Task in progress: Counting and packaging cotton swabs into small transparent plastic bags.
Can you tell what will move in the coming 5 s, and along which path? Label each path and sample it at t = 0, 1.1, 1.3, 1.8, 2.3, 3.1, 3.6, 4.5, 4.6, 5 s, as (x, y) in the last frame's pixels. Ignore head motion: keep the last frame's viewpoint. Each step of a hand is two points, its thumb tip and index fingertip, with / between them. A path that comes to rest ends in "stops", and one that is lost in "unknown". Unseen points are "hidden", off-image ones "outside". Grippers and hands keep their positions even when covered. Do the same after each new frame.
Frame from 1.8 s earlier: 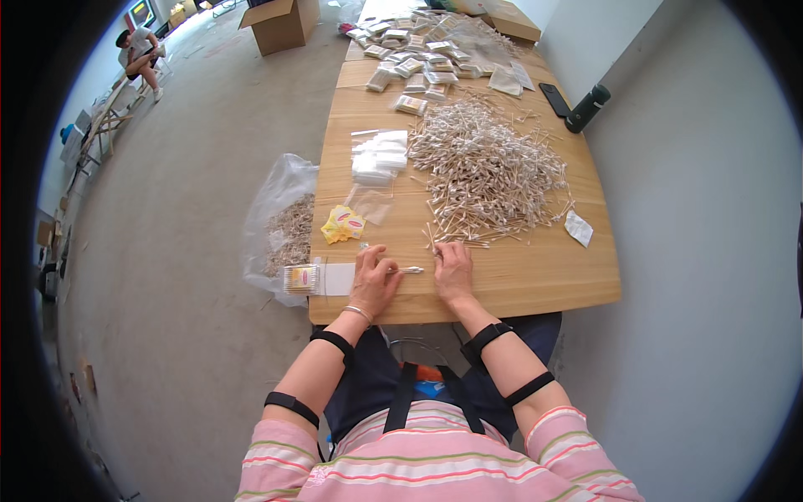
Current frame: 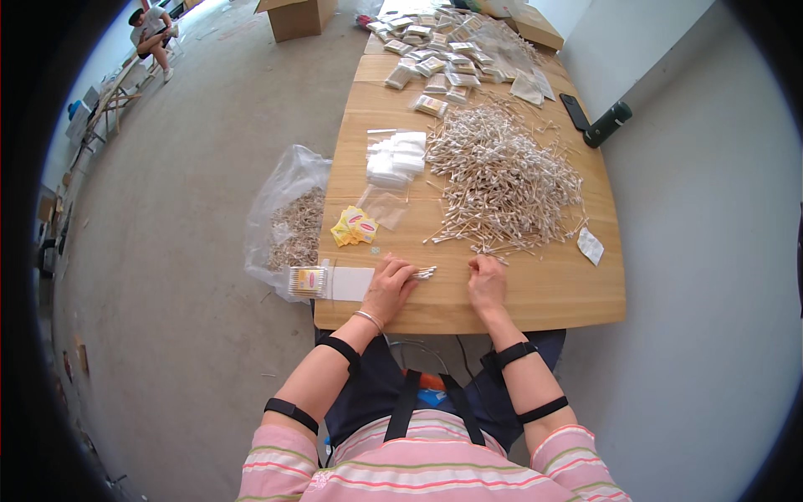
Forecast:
small bunch of cotton swabs: (422, 272) (417, 270) (420, 269) (420, 270) (402, 276) (408, 266) (401, 262) (404, 261) (405, 258) (405, 268)
left hand: (414, 284)/(415, 267) (414, 285)/(412, 253) (413, 282)/(410, 250) (414, 284)/(414, 253) (384, 260)/(379, 239) (373, 253)/(375, 237) (373, 246)/(377, 233) (380, 245)/(389, 231) (380, 244)/(389, 232) (389, 247)/(395, 232)
right hand: (468, 269)/(469, 262) (434, 257)/(432, 252) (444, 264)/(440, 255) (435, 264)/(428, 255) (394, 307)/(412, 261) (409, 278)/(433, 238) (393, 291)/(410, 245) (396, 288)/(415, 243) (394, 288)/(415, 241) (395, 296)/(413, 251)

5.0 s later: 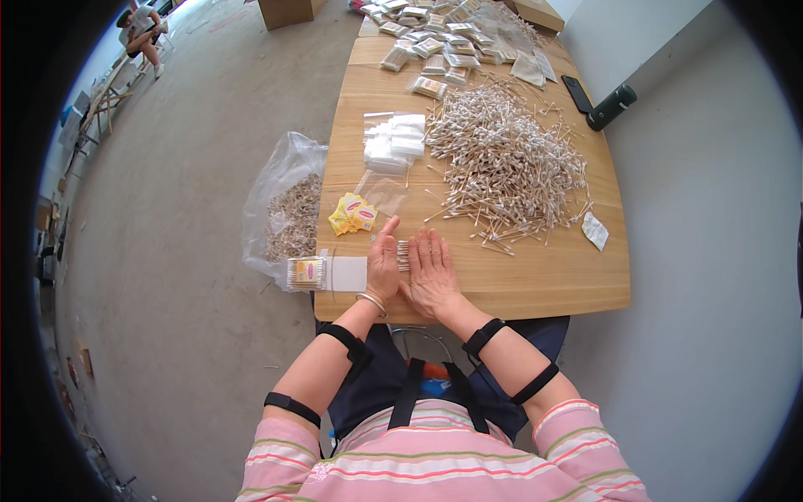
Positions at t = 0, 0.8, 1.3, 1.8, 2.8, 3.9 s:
right hand: (396, 284)/(414, 237) (415, 237)/(413, 236) (422, 242)/(420, 226) (400, 283)/(418, 237) (482, 251)/(487, 239) (425, 245)/(430, 224)

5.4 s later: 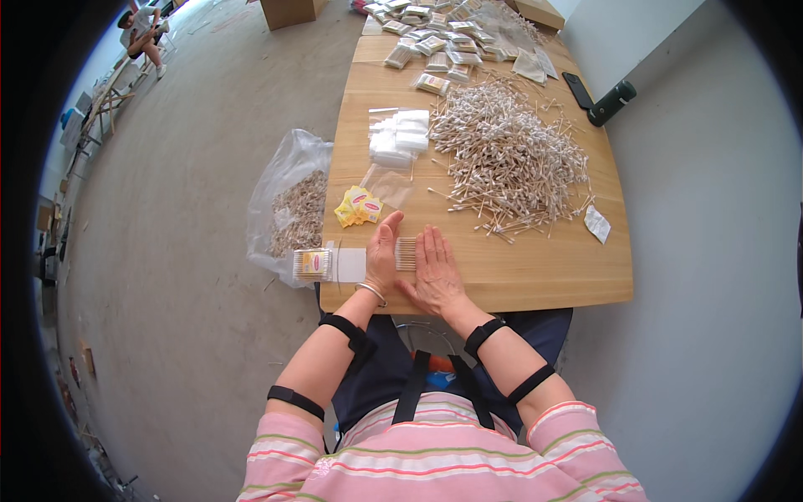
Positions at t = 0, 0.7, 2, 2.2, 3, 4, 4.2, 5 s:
left hand: (385, 224)/(399, 212) (421, 305)/(414, 265) (423, 291)/(409, 251) (422, 286)/(408, 248) (408, 273)/(407, 240) (406, 234)/(404, 231) (408, 236)/(406, 234) (390, 237)/(397, 224)

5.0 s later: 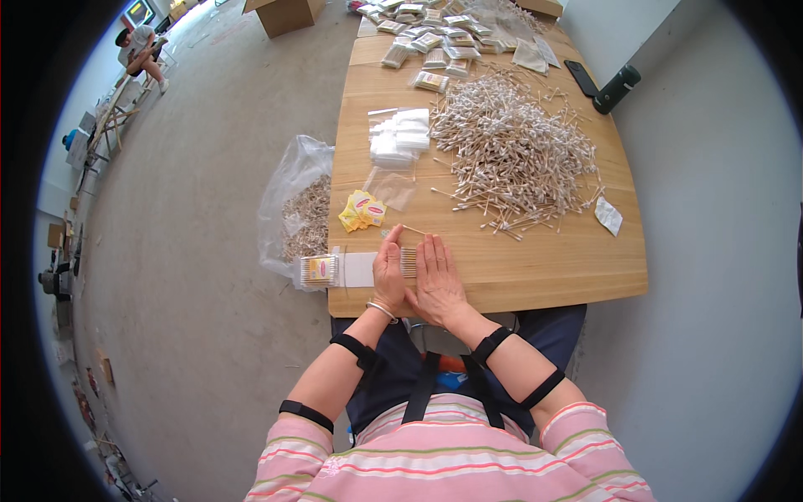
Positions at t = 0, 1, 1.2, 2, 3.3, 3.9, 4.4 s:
small bunch of cotton swabs: (409, 261) (362, 269) (362, 270) (345, 270) (353, 268) hidden hidden
left hand: (391, 241)/(399, 227) (339, 248)/(353, 236) (345, 249)/(356, 236) (311, 256)/(321, 246) (305, 251)/(317, 241) (312, 253)/(325, 241) (323, 274)/(333, 280)
right hand: (402, 291)/(423, 242) (358, 294)/(372, 248) (359, 291)/(372, 248) (343, 298)/(355, 253) (359, 264)/(371, 229) (326, 264)/(331, 237) (329, 265)/(326, 240)

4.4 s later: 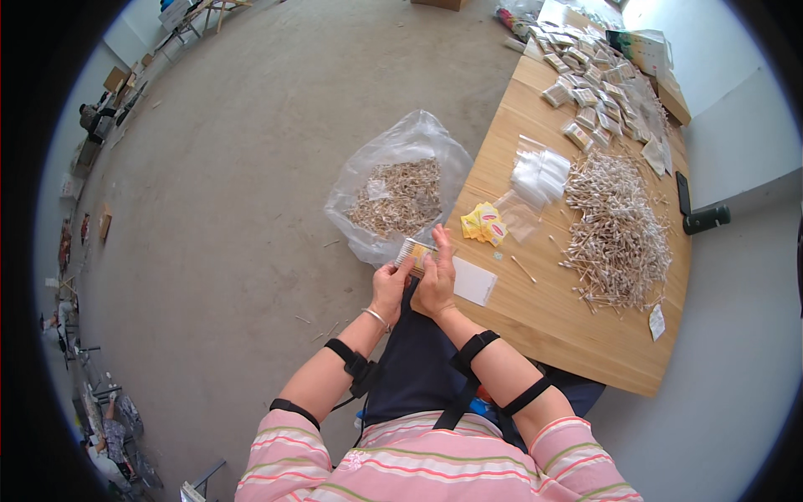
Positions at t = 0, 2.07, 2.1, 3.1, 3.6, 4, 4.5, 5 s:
small clear swab bag with yellow label: (415, 256) (416, 251) (417, 252) (412, 254) (413, 255) (431, 261) (421, 259) (428, 260)
left hand: (413, 259)/(416, 268) (418, 242)/(421, 247) (419, 242)/(422, 246) (401, 233)/(400, 236) (386, 226)/(387, 231) (431, 239)/(426, 240) (406, 230)/(410, 231) (414, 233)/(413, 247)
right hand: (429, 256)/(435, 231) (426, 253)/(430, 229) (426, 254)/(430, 230) (428, 255)/(433, 228) (429, 256)/(438, 229) (454, 254)/(454, 251) (470, 261)/(470, 262) (466, 258)/(466, 258)

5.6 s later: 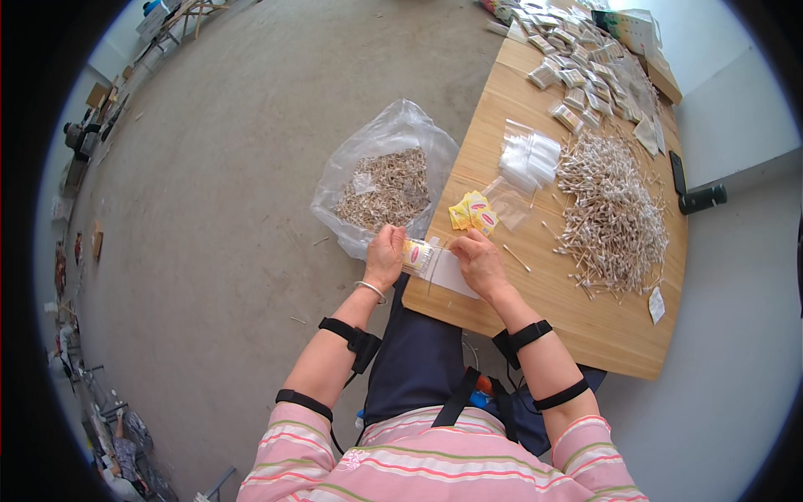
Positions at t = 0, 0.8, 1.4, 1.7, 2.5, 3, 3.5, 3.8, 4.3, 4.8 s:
small clear swab bag with yellow label: (418, 255) (417, 255) (416, 256) (415, 256) (414, 250) (402, 252) (402, 254) (399, 244) (399, 251) (413, 244)
left hand: (403, 227)/(399, 237) (403, 227)/(400, 237) (402, 227)/(400, 236) (400, 226)/(400, 237) (400, 227)/(404, 236) (386, 231)/(398, 233) (399, 237)/(402, 236) (409, 238)/(409, 236) (411, 269)/(408, 258) (407, 229)/(411, 240)
right hand: (453, 248)/(453, 249) (453, 248)/(452, 248) (443, 251)/(443, 243) (433, 259)/(435, 238) (423, 242)/(438, 221) (419, 248)/(421, 222) (411, 243)/(414, 223) (410, 241)/(414, 223) (413, 245)/(414, 226) (409, 246)/(424, 218)

